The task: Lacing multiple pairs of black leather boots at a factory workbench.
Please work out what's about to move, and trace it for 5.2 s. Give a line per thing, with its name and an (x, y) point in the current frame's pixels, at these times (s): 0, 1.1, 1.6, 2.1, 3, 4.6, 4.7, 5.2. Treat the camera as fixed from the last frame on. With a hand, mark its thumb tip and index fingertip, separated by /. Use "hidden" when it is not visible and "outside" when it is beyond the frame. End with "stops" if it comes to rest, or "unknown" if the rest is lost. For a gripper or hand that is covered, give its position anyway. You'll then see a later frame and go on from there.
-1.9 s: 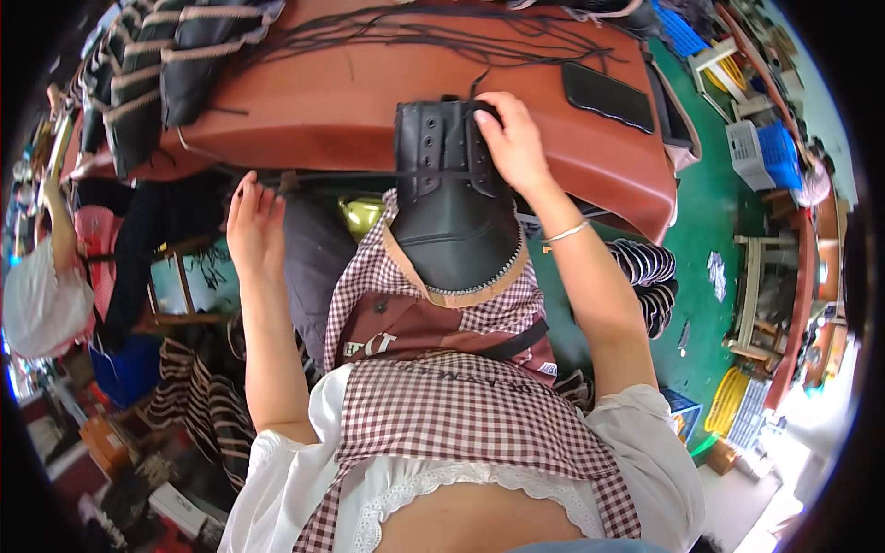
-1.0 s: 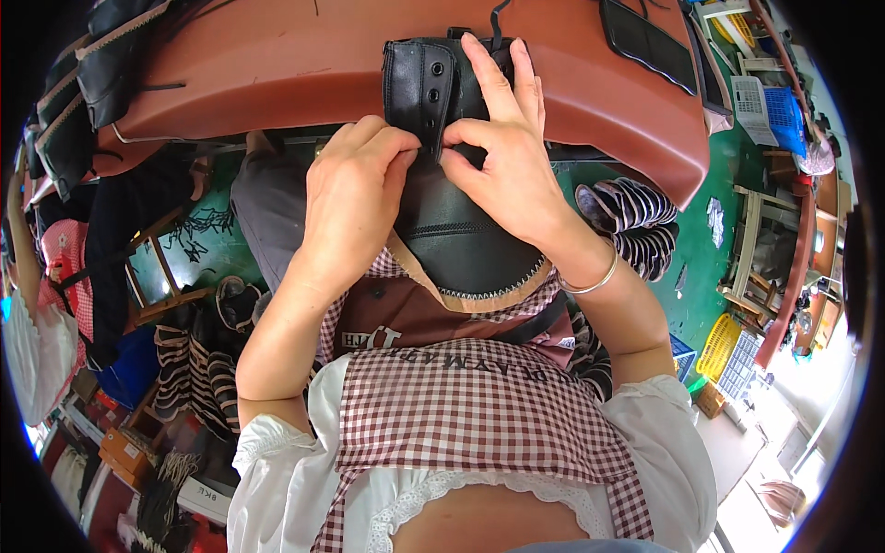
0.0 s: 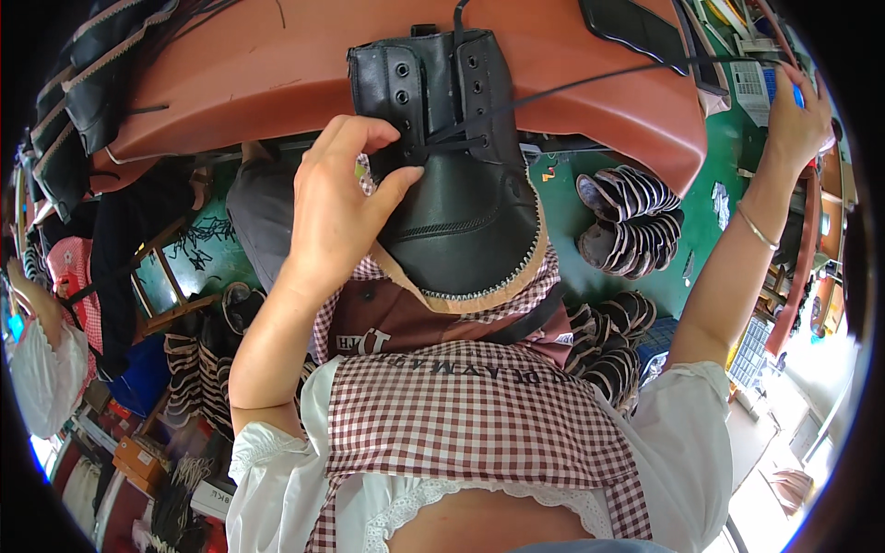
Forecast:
black leather boot upper: (449, 173) (432, 177) (432, 177) (442, 181) (442, 175) (448, 168) (466, 175) (503, 158)
black shoelace: hidden (463, 135) (445, 138) (469, 135) (450, 135) (442, 117) (543, 53) (562, 52)
left hand: (414, 178)/(400, 146) (290, 141)/(277, 136) (244, 169)/(243, 166) (415, 123)/(423, 110) (261, 180)/(278, 151) (393, 87)/(394, 68) (490, 65)/(494, 49) (522, 41)/(531, 28)

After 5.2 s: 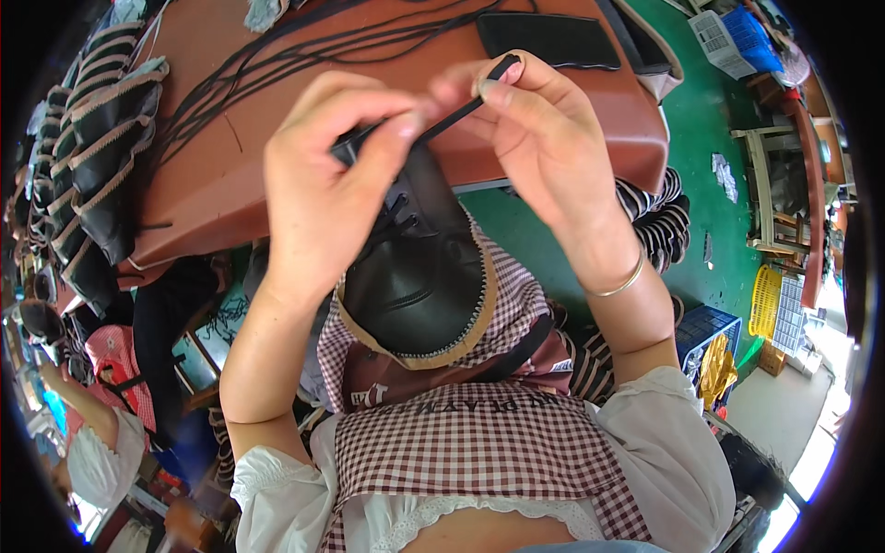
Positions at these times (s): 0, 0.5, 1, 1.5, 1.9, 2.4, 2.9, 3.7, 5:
black leather boot upper: (412, 242) (407, 246) (394, 244) (395, 255) (392, 260) (394, 253) (391, 247) (399, 250) (390, 262)
black shoelace: (440, 127) (396, 209) (361, 210) (376, 208) (333, 190) (371, 214) (372, 203) (365, 212) (334, 229)
left hand: (404, 131)/(407, 116) (370, 174)/(374, 160) (176, 240)/(175, 235) (345, 194)/(327, 176) (335, 210)/(317, 185) (253, 229)/(254, 208) (330, 203)/(315, 189) (310, 202)/(302, 202) (179, 269)/(175, 257)
right hand: (479, 96)/(480, 99) (415, 161)/(416, 155) (456, 126)/(458, 112) (347, 153)/(348, 147) (343, 193)/(342, 190) (356, 175)/(351, 166) (411, 148)/(404, 134) (355, 172)/(347, 141) (367, 202)/(374, 202)

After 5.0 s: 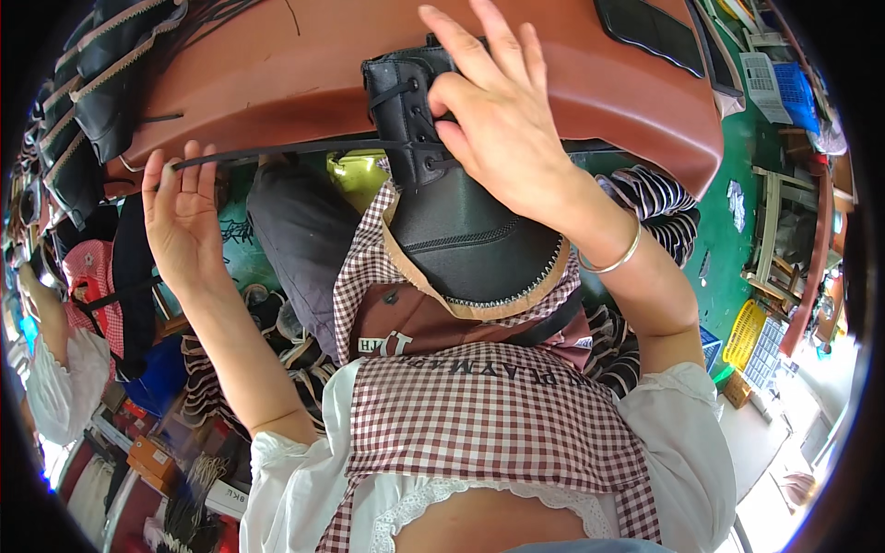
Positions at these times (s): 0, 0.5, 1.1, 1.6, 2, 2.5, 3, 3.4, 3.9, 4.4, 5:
black leather boot upper: (456, 194) (459, 191) (463, 179) (474, 181) (483, 173) (485, 176) (464, 176) (464, 176) (464, 182) stops
black shoelace: (387, 144) (418, 147) (459, 125) (478, 117) (488, 125) (488, 109) (423, 131) (462, 120) (433, 110) (412, 122) (425, 122)
left hand: (179, 167)/(177, 152) (397, 156)/(394, 148) (409, 166)/(397, 137) (435, 102)/(442, 86) (454, 98)/(456, 87) (460, 108)/(469, 97) (101, 168)/(100, 165) (210, 115)/(247, 88) (266, 101)/(267, 91) (384, 94)/(386, 87) (392, 98)/(392, 89)
right hand: (446, 119)/(454, 122) (443, 141)/(449, 136) (683, 101)/(646, 78) (700, 103)/(682, 79) (526, 122)/(531, 113) (503, 112)/(516, 109) (534, 110)/(539, 97) (526, 80)/(527, 66) (457, 91)/(465, 86) (413, 92)/(424, 73) (432, 92)/(428, 83)

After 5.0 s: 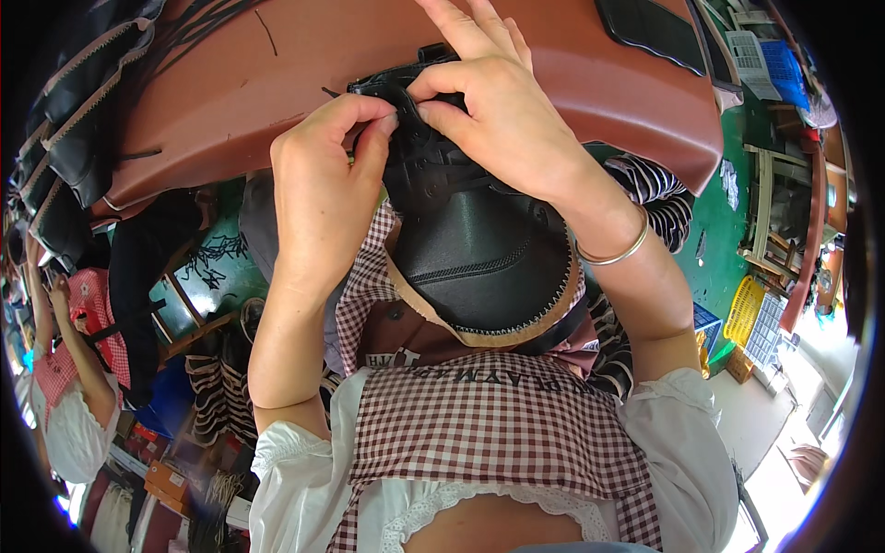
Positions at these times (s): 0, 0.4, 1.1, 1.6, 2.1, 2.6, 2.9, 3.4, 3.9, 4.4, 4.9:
black leather boot upper: (467, 207) (465, 206) (475, 210) (476, 201) (479, 194) (477, 196) (473, 205) (460, 192) (355, 211) hidden hidden
black shoelace: (422, 145) (430, 146) (470, 138) (477, 129) (473, 131) (467, 134) (459, 141) (440, 143) (344, 233) hidden hidden
left hand: (385, 123)/(384, 113) (392, 123)/(386, 117) (454, 49)/(465, 38) (464, 107)/(476, 94) (467, 105)/(477, 92) (458, 87)/(465, 80) (456, 87)/(461, 78) (332, 133)/(318, 133) (295, 5)/(337, 37) unknown
right hand: (427, 113)/(421, 102) (463, 105)/(460, 101) (486, 91)/(471, 75) (507, 141)/(496, 122) (508, 147)/(497, 121) (518, 119)/(521, 101) (499, 110)/(505, 102) (552, 70)/(553, 46) (460, 193)/(458, 162) (456, 45)/outside (446, 60)/(449, 8)

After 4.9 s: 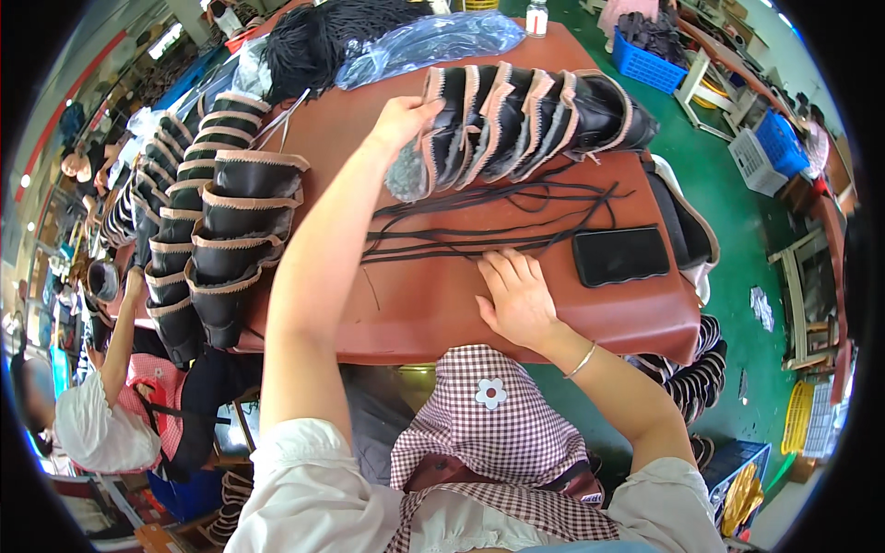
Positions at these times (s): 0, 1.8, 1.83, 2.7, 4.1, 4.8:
black leather boot upper: (434, 134) (488, 398) stops
black shoelace: hidden hidden hidden (434, 319) (566, 392) (555, 395)
left hand: (420, 98)/(417, 107) (431, 262)/(428, 247) (420, 256)/(416, 244) (286, 345)/(284, 340) (340, 411)/(339, 411) (371, 418)/(370, 408)
right hand: (480, 303)/(480, 268) (535, 361)/(544, 350) (537, 367)/(545, 351) (584, 293)/(583, 285) (720, 340)/(720, 347) (721, 350)/(721, 358)

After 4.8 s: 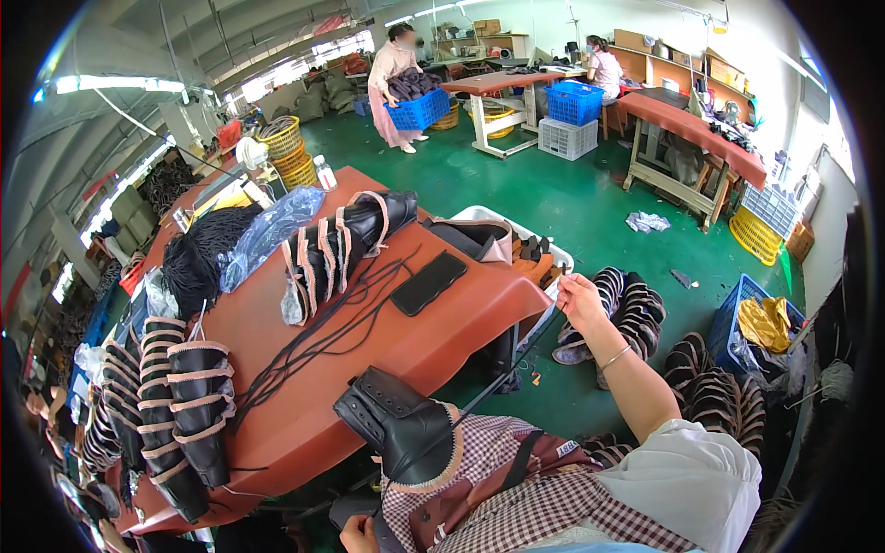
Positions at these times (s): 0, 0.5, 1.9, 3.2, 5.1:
black shoelace: (470, 405) (466, 415) (418, 401) (354, 465) (405, 368)
left hand: (371, 521)/(367, 515) (379, 518)/(377, 519) (400, 422)/(398, 418) (255, 535)/(257, 529) (400, 426)/(386, 419)
right hand: (561, 276)/(567, 279) (546, 295)/(547, 298) (414, 408)/(413, 403) (366, 406)/(367, 400) (414, 260)/(411, 254)

